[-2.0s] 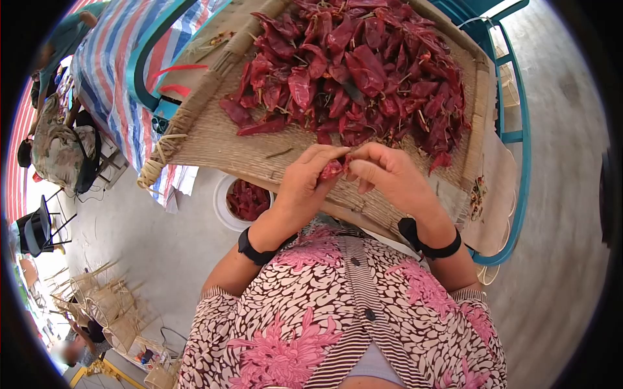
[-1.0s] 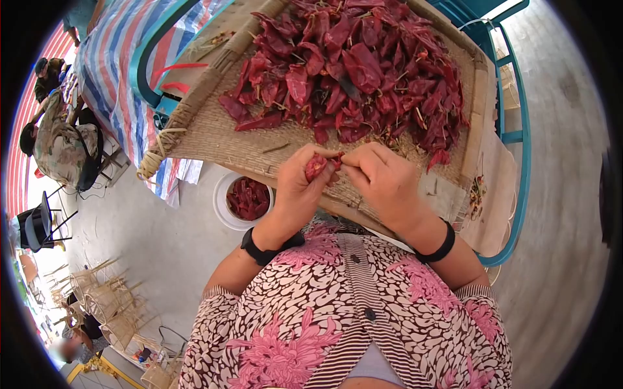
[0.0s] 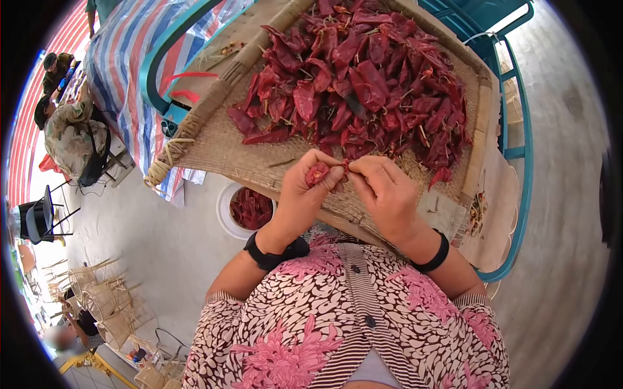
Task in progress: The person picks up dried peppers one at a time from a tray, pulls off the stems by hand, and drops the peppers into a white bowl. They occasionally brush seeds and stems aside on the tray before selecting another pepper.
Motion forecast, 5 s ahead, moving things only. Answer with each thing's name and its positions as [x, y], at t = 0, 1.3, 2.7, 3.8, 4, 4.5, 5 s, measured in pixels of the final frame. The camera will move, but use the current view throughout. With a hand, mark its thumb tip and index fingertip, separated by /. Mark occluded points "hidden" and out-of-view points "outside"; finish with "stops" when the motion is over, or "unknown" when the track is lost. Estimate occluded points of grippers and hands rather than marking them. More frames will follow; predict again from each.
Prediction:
dried red pepper: [318, 174] [317, 180] [332, 165] [333, 179] [329, 179] [328, 174] [336, 185]
dried red pepper: hidden hidden [351, 157] [355, 182] [355, 187] [346, 177] [359, 187]
left hand: [341, 167]/[341, 168] [330, 183]/[328, 179] [355, 170]/[348, 154] [352, 194]/[350, 183] [353, 202]/[351, 189] [354, 184]/[347, 173] [359, 195]/[358, 188]
right hand: [355, 173]/[358, 164] [375, 164]/[376, 158] [373, 179]/[375, 169] [374, 174]/[366, 174] [375, 181]/[367, 180] [362, 175]/[363, 168] [368, 171]/[370, 171]

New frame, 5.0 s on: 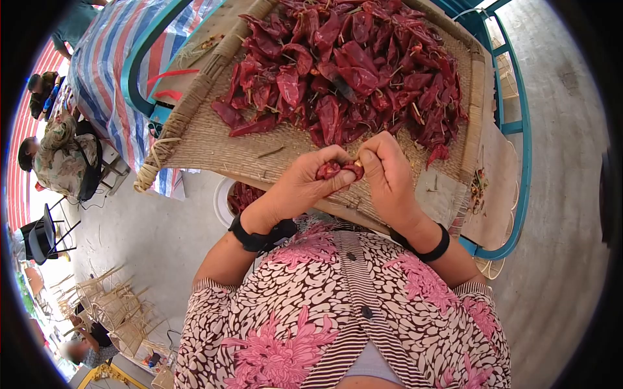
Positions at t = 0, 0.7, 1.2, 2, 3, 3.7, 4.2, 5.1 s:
dried red pepper: [328, 171] [322, 175] [205, 215] hidden hidden hidden hidden hidden
dried red pepper: [352, 171] [345, 178] [223, 203] hidden hidden hidden hidden hidden
dried red pepper: hidden hidden hidden [318, 136] [342, 149] [352, 176] [331, 165] [342, 176]
left hand: [353, 180]/[352, 172] [341, 185]/[340, 175] [227, 212]/[223, 205] [258, 221]/[263, 219] [341, 166]/[334, 128] [339, 182]/[337, 151] [333, 175]/[330, 147] [338, 175]/[334, 148]
right hand: [360, 154]/[363, 154] [356, 150]/[356, 156] [396, 140]/[397, 132] [334, 142]/[325, 135] [376, 162]/[377, 151] [357, 168]/[354, 158] [357, 166]/[357, 155] [357, 175]/[349, 168]

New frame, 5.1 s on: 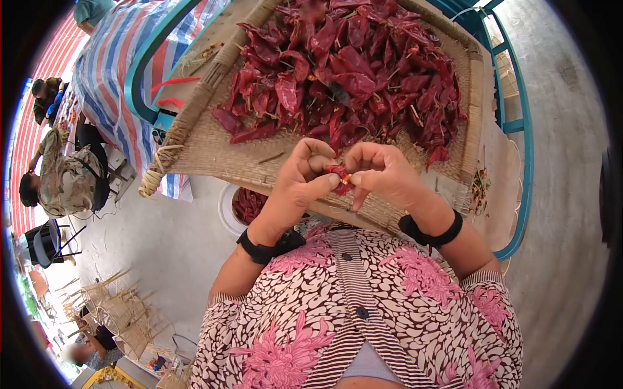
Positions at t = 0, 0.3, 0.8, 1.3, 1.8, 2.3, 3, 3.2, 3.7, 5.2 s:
dried red pepper: [339, 179] [338, 179] [329, 166] [329, 175] [276, 196] hidden hidden hidden hidden hidden
dried red pepper: hidden hidden hidden hidden hidden hidden [357, 125] [360, 124] [335, 142] [339, 158]
left hand: [335, 178]/[330, 152] [335, 180]/[334, 153] [334, 170]/[329, 155] [328, 161]/[331, 156] [278, 194]/[278, 187] [232, 209]/[229, 204] [295, 210]/[299, 205] [330, 160]/[330, 146] [343, 147]/[326, 115] [333, 155]/[341, 147]
right hand: [353, 177]/[346, 171] [354, 176]/[345, 170] [346, 171]/[348, 159] [354, 154]/[353, 153] [400, 131]/[399, 129] [368, 132]/[363, 115] [371, 129]/[368, 118] [380, 131]/[379, 122] [373, 157]/[368, 143] [355, 158]/[356, 151]

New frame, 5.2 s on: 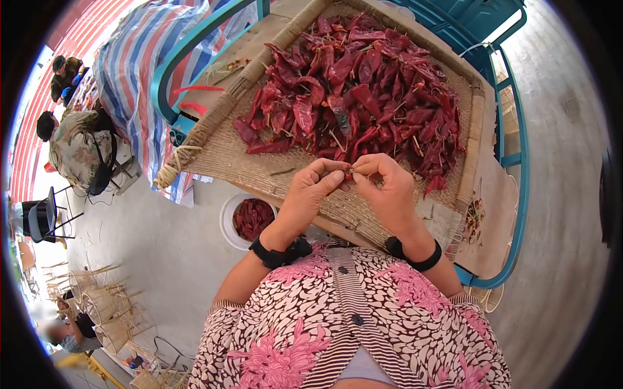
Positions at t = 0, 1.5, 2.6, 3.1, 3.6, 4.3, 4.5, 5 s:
dried red pepper: [346, 176] [350, 175] [353, 181] [357, 188] [354, 191] [348, 193] [339, 193] [233, 224]
left hand: [340, 172]/[348, 166] [349, 177]/[350, 163] [358, 177]/[357, 173] [349, 179]/[351, 177] [354, 188]/[354, 185] [342, 187]/[344, 182] [337, 193]/[337, 183] [243, 225]/[240, 221]
right hand: [359, 177]/[361, 170] [360, 179]/[365, 171] [364, 178]/[367, 175] [370, 182]/[366, 181] [362, 188]/[362, 185] [377, 183]/[375, 176] [388, 177]/[390, 167] [385, 143]/[384, 131]

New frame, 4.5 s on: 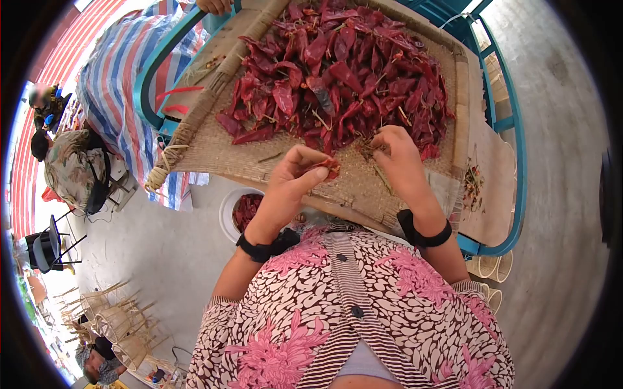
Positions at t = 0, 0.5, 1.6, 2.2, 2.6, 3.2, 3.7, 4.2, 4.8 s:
dried red pepper: [326, 169] [229, 218] hidden hidden hidden hidden hidden hidden hidden
dried red pepper: hidden hidden [327, 142] [333, 175] [342, 175] [352, 180] [365, 187] [362, 178] [340, 168]
left hand: [324, 169]/[323, 159] [238, 218]/[236, 215] [303, 180]/[296, 143] [329, 181]/[334, 158] [335, 181]/[336, 167] [350, 191]/[349, 177] [352, 176]/[368, 183] [344, 163]/[365, 173] [334, 168]/[347, 158]
right hand: [377, 149]/[378, 139] [369, 115]/[366, 103] [346, 153]/[356, 147] [346, 179]/[351, 174] [341, 178]/[347, 171] [366, 182]/[362, 176] [387, 184]/[376, 184] [385, 176]/[376, 175] [382, 150]/[374, 150]

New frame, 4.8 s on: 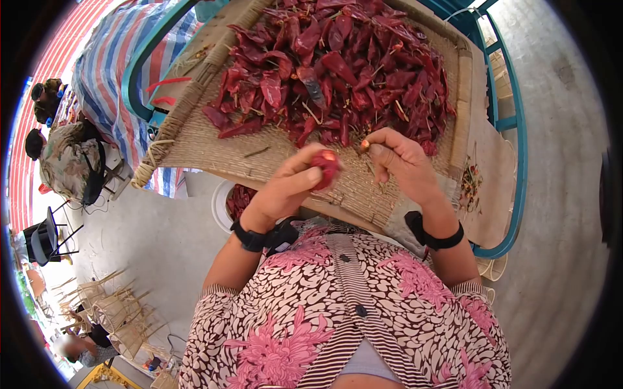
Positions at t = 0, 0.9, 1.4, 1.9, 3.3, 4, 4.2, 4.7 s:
dried red pepper: [324, 168] [289, 156] [296, 173] [298, 175] [321, 168] [317, 166] [321, 168] [324, 168]
dried red pepper: hidden [341, 140] [309, 168] [310, 170] hidden hidden hidden hidden
dried red pepper: hidden hidden hidden [362, 98] [335, 162] [332, 178] [337, 165] [337, 164]
left hand: [317, 169]/[333, 157] [309, 166]/[306, 138] [321, 177]/[314, 162] [324, 180]/[313, 168] [335, 169]/[335, 160] [342, 173]/[344, 168] [340, 173]/[342, 165] [334, 171]/[340, 159]
right hand: [372, 149]/[364, 148] [352, 133]/[353, 146] [365, 134]/[367, 127] [368, 107]/[373, 97] [350, 174]/[352, 164] [354, 174]/[356, 161] [356, 172]/[356, 160] [351, 169]/[353, 161]

